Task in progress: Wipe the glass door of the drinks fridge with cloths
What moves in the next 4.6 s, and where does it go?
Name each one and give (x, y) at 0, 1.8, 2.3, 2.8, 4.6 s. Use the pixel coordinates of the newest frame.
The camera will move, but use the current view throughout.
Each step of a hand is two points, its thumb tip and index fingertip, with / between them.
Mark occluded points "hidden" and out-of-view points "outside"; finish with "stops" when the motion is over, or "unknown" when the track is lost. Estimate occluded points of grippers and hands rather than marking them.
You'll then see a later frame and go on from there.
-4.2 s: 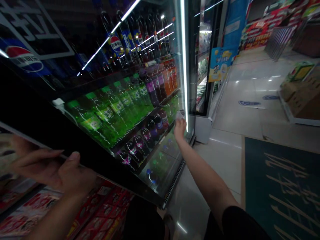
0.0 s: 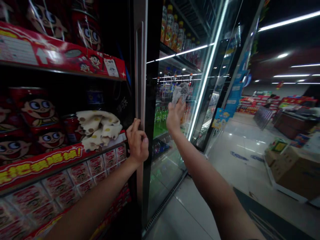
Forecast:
grey dotted cloth: hidden (72, 175) (71, 137) (111, 114) (131, 115)
cream cloth with yellow spots: (99, 129) (90, 123) (109, 118) (152, 109) (186, 101)
left hand: (145, 139)/(146, 138) (70, 174)/(35, 178) (71, 142)/(51, 122) (113, 116)/(116, 105) (149, 133)/(151, 120)

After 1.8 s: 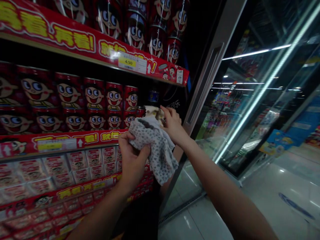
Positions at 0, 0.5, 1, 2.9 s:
grey dotted cloth: (154, 145) (162, 120) (166, 109) (189, 114)
cream cloth with yellow spots: (154, 113) (179, 113) (208, 112) (239, 111)
left hand: (148, 145)/(131, 140) (154, 124)/(150, 108) (166, 112)/(169, 104) (200, 133)/(203, 122)
right hand: (153, 121)/(159, 108) (173, 119)/(175, 117) (215, 126)/(219, 114) (234, 110)/(233, 103)

